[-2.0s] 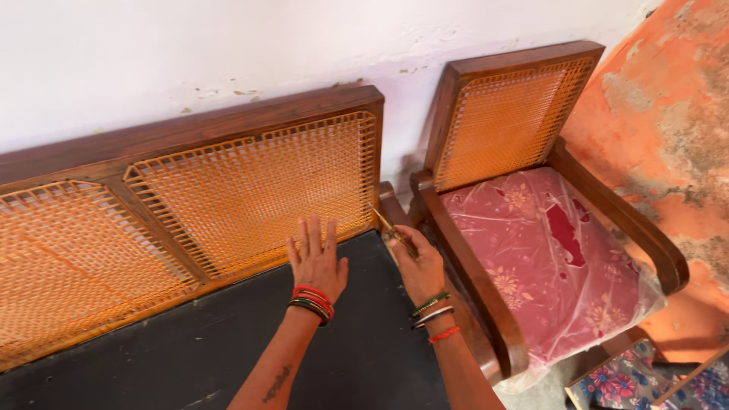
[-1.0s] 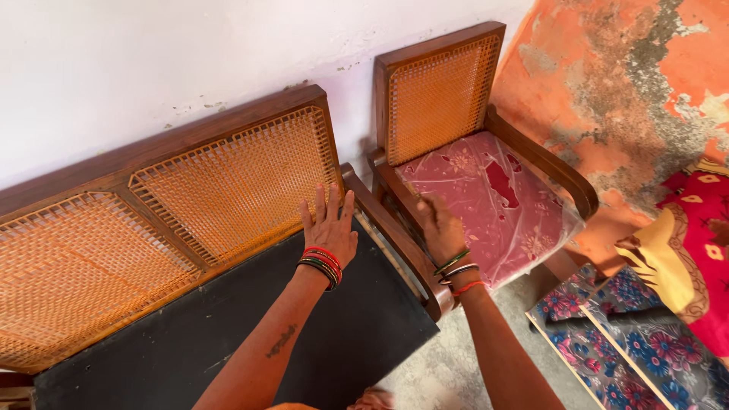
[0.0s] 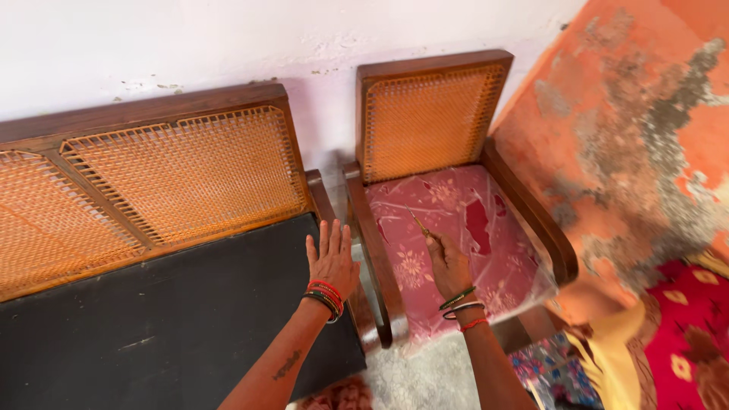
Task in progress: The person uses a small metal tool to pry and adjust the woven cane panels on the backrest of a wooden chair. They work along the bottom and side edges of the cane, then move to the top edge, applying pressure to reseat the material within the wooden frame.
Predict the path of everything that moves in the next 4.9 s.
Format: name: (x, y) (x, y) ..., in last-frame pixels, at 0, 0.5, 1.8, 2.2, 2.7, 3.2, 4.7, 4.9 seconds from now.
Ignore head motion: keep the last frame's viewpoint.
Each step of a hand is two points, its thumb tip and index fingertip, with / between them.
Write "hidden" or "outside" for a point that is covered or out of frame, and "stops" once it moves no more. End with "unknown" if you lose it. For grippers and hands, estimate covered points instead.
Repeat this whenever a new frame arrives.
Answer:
small yellow-handled screwdriver: (425, 231) (397, 203) (350, 170) (344, 171) (338, 171) (340, 170) (397, 176) (394, 168)
left hand: (356, 263)/(344, 226) (345, 237)/(329, 209) (345, 206)/(320, 191) (349, 204)/(322, 191) (350, 204)/(322, 190) (350, 203)/(321, 190) (386, 200)/(365, 182) (388, 198)/(366, 179)
right hand: (429, 239)/(427, 234) (403, 209)/(400, 204) (355, 172)/(355, 168) (347, 174)/(347, 169) (342, 172)/(343, 170) (345, 173)/(345, 169) (400, 181)/(399, 177) (396, 174)/(396, 168)

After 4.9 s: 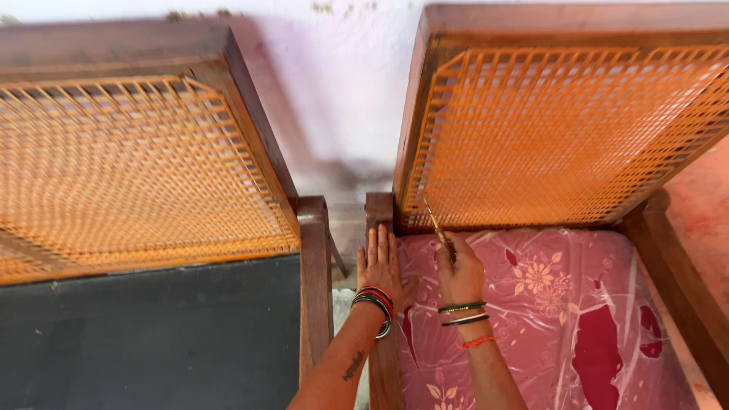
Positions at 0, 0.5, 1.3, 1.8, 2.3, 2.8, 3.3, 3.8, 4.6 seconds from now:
small yellow-handled screwdriver: (440, 232) (477, 143) (471, 95) (474, 90) (453, 129) (437, 147) (410, 123) stops
left hand: (417, 279)/(387, 233) (422, 165)/(390, 104) (419, 137)/(398, 83) (424, 226)/(410, 200) (422, 153)/(433, 165) (419, 139)/(439, 141) (409, 144)/(396, 115) (407, 146)/(397, 124) (411, 121)/(396, 114)
right hand: (442, 246)/(445, 233) (476, 163)/(483, 145) (482, 103)/(478, 97) (481, 91)/(471, 109) (464, 107)/(439, 137) (440, 143)/(440, 158) (497, 37)/(515, 10) (494, 38)/(504, 20) (495, 37)/(505, 19)

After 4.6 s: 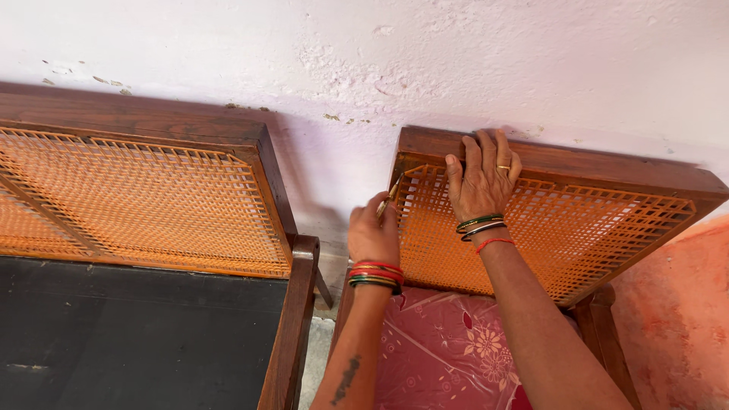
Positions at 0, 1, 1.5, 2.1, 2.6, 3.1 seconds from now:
small yellow-handled screwdriver: (388, 198) (395, 199) (391, 211) (407, 198) (416, 194) (412, 200)
left hand: (389, 200)/(382, 192) (390, 206)/(394, 205) (384, 209)/(400, 210) (409, 208)/(401, 194) (408, 200)/(409, 195) (417, 204)/(401, 190)
right hand: (451, 156)/(466, 141) (449, 158)/(465, 142) (448, 158)/(464, 143) (450, 158)/(464, 143) (451, 160)/(466, 144) (499, 185)/(521, 163)

